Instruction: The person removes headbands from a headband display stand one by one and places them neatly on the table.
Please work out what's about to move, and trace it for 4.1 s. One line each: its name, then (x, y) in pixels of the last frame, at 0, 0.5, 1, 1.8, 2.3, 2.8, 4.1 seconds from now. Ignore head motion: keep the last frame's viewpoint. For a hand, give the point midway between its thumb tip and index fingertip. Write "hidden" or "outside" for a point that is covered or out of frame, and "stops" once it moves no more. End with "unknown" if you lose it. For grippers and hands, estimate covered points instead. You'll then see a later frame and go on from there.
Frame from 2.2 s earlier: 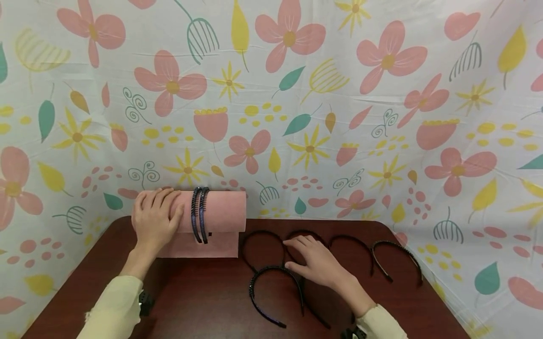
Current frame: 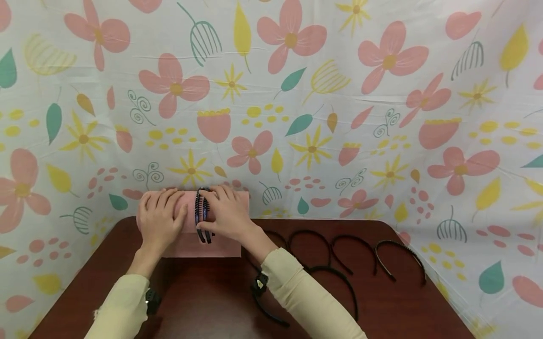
black toothed headband: (205, 213) (207, 212) (212, 211) (226, 212) (237, 211) (250, 209) (290, 225)
right hand: (208, 208) (211, 209) (216, 211) (230, 213) (241, 211) (252, 211) (292, 222)

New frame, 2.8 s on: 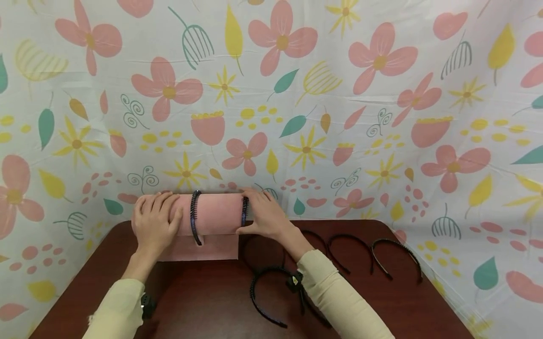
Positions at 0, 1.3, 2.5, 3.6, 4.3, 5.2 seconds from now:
black toothed headband: (245, 211) (286, 226) (334, 258) (370, 293) (370, 293) (371, 289)
right hand: (248, 213) (287, 223) (328, 249) (356, 281) (356, 278) (356, 274)

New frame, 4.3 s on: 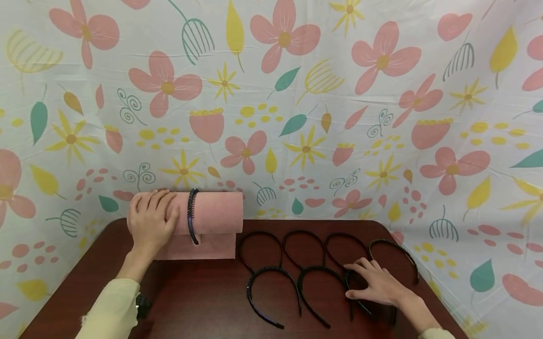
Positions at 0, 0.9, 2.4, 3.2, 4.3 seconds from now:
right hand: (354, 279) (354, 274) (308, 244) (271, 225) (217, 207)

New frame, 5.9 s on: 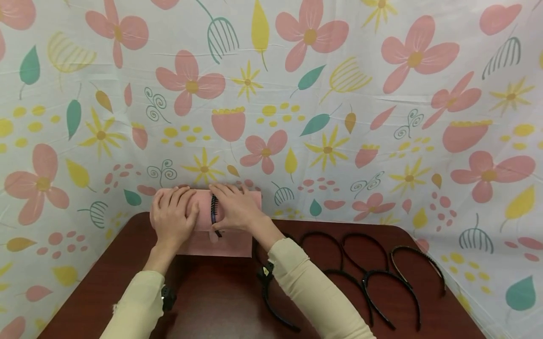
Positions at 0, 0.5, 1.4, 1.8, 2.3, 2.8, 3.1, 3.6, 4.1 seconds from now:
black toothed headband: (215, 211) (229, 211) (253, 211) (265, 210) (285, 216) (315, 223) (330, 228) (352, 241) (374, 256)
right hand: (219, 207) (233, 207) (257, 208) (268, 206) (287, 210) (315, 215) (328, 220) (346, 230) (367, 242)

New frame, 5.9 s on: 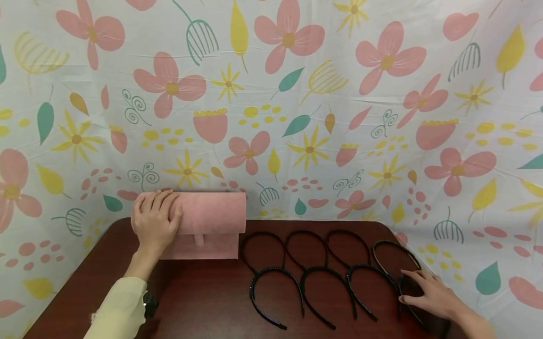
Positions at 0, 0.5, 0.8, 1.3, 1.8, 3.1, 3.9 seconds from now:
glossy black headband: (397, 259) (397, 259) (393, 254) (394, 254) (392, 252) stops
right hand: (409, 280) (406, 278) (405, 275) (408, 283) (405, 282) (406, 275) (388, 265)

